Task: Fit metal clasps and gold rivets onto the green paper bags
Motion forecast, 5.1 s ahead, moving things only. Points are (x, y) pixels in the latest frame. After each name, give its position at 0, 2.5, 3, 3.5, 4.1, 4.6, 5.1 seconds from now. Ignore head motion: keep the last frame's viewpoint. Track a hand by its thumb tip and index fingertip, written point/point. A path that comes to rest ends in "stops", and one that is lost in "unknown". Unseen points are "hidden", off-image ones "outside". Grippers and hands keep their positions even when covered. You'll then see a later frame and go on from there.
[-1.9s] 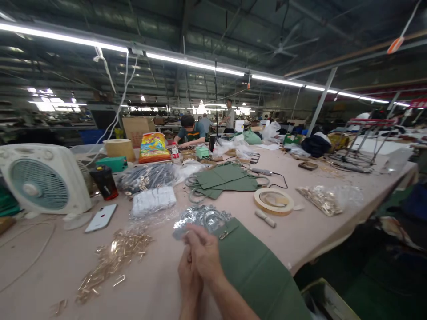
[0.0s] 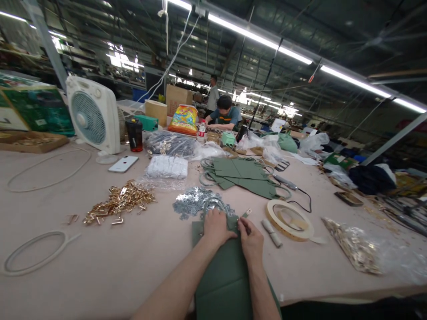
green bag panel with handle: (225, 274) (140, 298) stops
thin white tape roll: (37, 252) (37, 252) (37, 257) (89, 258) (103, 260) (98, 257) (94, 259)
left hand: (237, 233)/(224, 219) (88, 223)/(89, 209) (36, 258)/(40, 247) (82, 276)/(95, 267) (95, 278)/(111, 257) (93, 275)/(119, 256) (108, 263)/(113, 269)

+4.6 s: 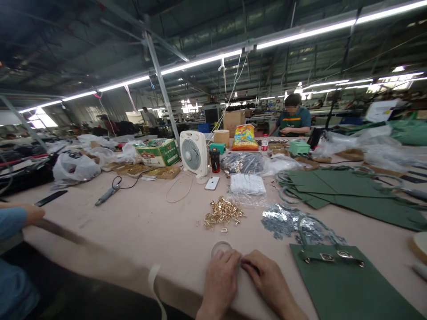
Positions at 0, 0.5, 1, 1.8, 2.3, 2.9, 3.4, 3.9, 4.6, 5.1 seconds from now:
small gold clasp: hidden hidden hidden hidden hidden (321, 247) (320, 248) (318, 248) (310, 245) (317, 249)
thin white tape roll: (222, 253) (221, 255) (214, 251) (204, 243) stops
left hand: (231, 266)/(243, 256) (238, 260)/(242, 266) (231, 256)/(234, 260) (244, 219)/(248, 217) (253, 212)/(256, 212) (318, 252)/(326, 248) (317, 250)/(323, 251) (316, 252)/(320, 251) (312, 250)/(307, 244) (313, 250)/(312, 249)
right hand: (245, 264)/(241, 266) (246, 262)/(243, 266) (257, 263)/(253, 268) (304, 252)/(301, 249) (325, 247)/(321, 245) (332, 250)/(326, 243) (327, 249)/(322, 244) (324, 250)/(322, 247) (317, 251)/(314, 244) (324, 252)/(313, 245)

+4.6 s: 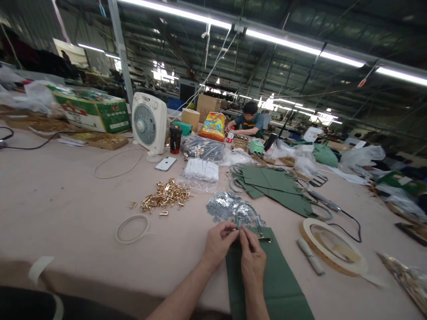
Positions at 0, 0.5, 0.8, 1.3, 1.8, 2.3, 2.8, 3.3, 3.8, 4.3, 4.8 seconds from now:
small gold clasp: (238, 228) (242, 232) (242, 232) (246, 236) (242, 231) stops
left hand: (238, 233)/(236, 228) (239, 233)/(239, 232) (240, 236)/(242, 235) (243, 241)/(244, 228) (238, 232)/(241, 227) (239, 234)/(240, 225) (236, 231)/(240, 225) (240, 233)/(242, 227) (242, 234)/(242, 229) (238, 232)/(237, 227) (240, 234)/(237, 230)
right hand: (241, 234)/(241, 228) (247, 234)/(241, 228) (246, 233)/(242, 230) (252, 233)/(246, 233) (248, 234)/(245, 231) (241, 236)/(240, 230) (245, 235)/(242, 230) (244, 234)/(241, 230) (245, 235)/(241, 232) (241, 235)/(240, 231) (242, 237)/(240, 237)

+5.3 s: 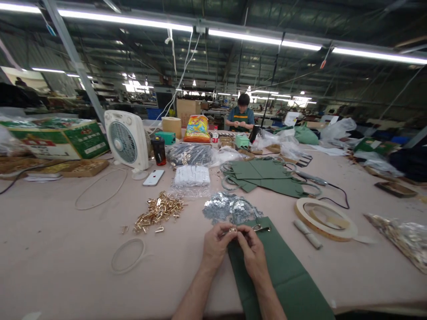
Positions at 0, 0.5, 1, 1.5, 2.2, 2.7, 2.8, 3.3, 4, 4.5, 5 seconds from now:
green bag panel with handle: (275, 269) (275, 269) (275, 269) (275, 269) (272, 281) (269, 281) (270, 279) (268, 272) stops
small gold clasp: (233, 230) (236, 234) (238, 233) (242, 238) (260, 242) (259, 225) (260, 224) (260, 225) (257, 226) stops
left hand: (236, 232)/(234, 228) (238, 238)/(237, 233) (239, 237)/(238, 231) (240, 240)/(239, 235) (243, 245)/(242, 226) (237, 227)/(235, 229) (234, 224)/(231, 223) (238, 223)/(243, 218) (237, 224)/(249, 228) stops
right hand: (239, 234)/(236, 231) (241, 234)/(237, 234) (245, 231)/(239, 229) (246, 229)/(235, 235) (262, 243)/(260, 235) (260, 228)/(258, 222) (261, 228)/(259, 222) (263, 228)/(259, 223) (263, 230)/(256, 224) (262, 230)/(255, 225) (262, 231)/(252, 227)

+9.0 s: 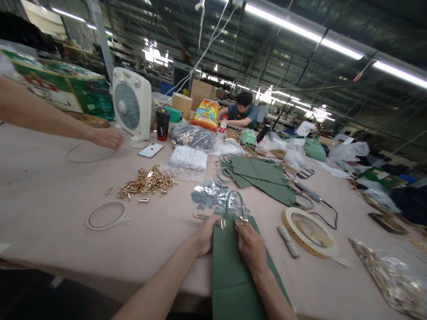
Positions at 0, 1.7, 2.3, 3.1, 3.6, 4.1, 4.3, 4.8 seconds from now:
green bag panel with handle: (240, 269) (246, 277) (250, 284) (247, 281) (268, 298) outside outside hidden
small gold clasp: (237, 224) (244, 224) (247, 225) (248, 228) (274, 248) hidden hidden hidden
left hand: (224, 218)/(231, 223) (232, 224)/(234, 222) (234, 229)/(232, 222) (232, 229)/(235, 225) (248, 238)/(247, 236) outside unknown
right hand: (241, 230)/(233, 222) (281, 239)/(285, 229) (259, 244)/(259, 226) (262, 227)/(259, 229) (286, 267)/(287, 248) outside outside unknown

